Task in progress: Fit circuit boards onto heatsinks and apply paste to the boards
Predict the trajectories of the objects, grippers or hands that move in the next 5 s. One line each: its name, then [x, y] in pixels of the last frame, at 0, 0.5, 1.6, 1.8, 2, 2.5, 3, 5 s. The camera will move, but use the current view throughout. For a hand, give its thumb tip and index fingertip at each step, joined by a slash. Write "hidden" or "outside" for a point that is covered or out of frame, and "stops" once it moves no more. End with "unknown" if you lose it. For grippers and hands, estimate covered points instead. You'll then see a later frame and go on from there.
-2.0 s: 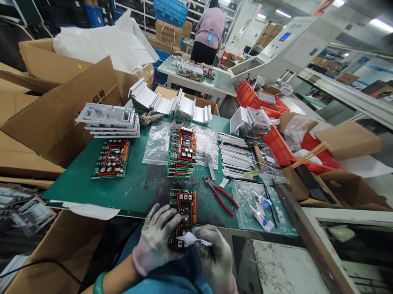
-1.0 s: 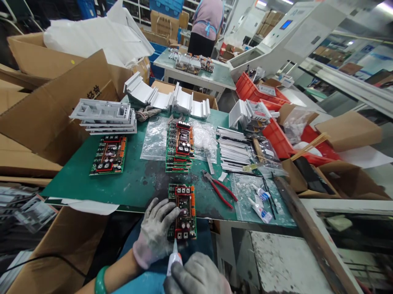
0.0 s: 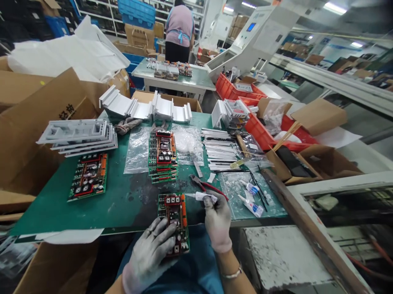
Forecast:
white paste tube: [205, 197] [205, 200] [207, 217] [207, 219] [208, 220] [208, 229] [210, 230] hidden
right hand: [207, 196]/[206, 194] [207, 198]/[205, 198] [208, 217]/[207, 216] [209, 219]/[208, 218] [210, 222]/[208, 220] [211, 229]/[209, 228] [218, 234]/[216, 230] unknown

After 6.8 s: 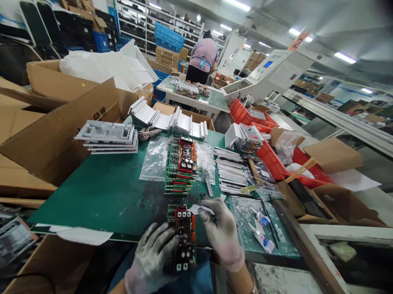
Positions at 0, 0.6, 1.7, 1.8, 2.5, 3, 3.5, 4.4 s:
white paste tube: [200, 210] [204, 234] [199, 259] [195, 261] outside [179, 293] [225, 224] [214, 215]
left hand: [185, 265]/[181, 238] [184, 264]/[181, 238] [185, 265]/[180, 238] [185, 264]/[181, 238] [184, 264]/[182, 236] [179, 256]/[181, 237] [184, 265]/[187, 252] [184, 263]/[187, 251]
right hand: [201, 207]/[198, 207] [209, 235]/[204, 233] [207, 263]/[202, 259] [201, 267]/[197, 261] outside outside [228, 228]/[225, 224] [218, 214]/[214, 212]

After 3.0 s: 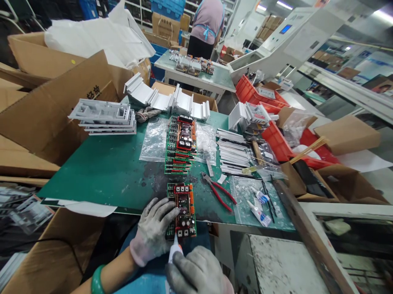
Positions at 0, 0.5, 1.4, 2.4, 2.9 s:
white paste tube: [175, 255] [222, 200] [212, 192] [214, 207] [215, 209]
left hand: [177, 227]/[179, 211] [182, 234]/[185, 224] [182, 232]/[185, 222] stops
right hand: [177, 260]/[168, 267] [224, 204]/[222, 200] [215, 191]/[212, 190] [217, 206]/[213, 205] [219, 208]/[216, 207]

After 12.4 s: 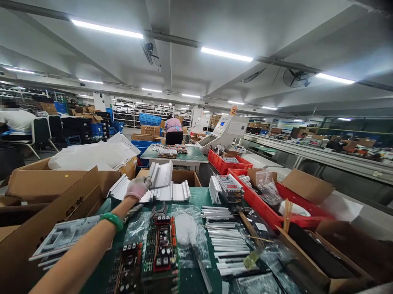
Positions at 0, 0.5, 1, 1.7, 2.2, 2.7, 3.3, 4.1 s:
aluminium heatsink: [161, 175] outside outside outside outside outside outside outside
left hand: [153, 181]/[147, 183] outside/[114, 288] outside outside outside outside outside outside

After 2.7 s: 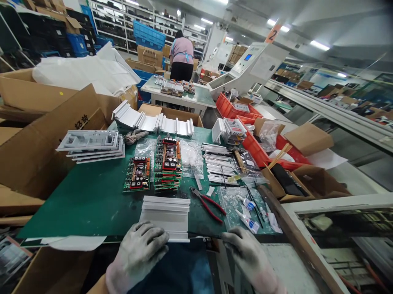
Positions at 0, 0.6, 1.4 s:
thin black strip: [195, 237] [185, 238] [175, 233]
right hand: [229, 239]/[221, 239] [203, 236]/[196, 238] [189, 236]/[186, 231]

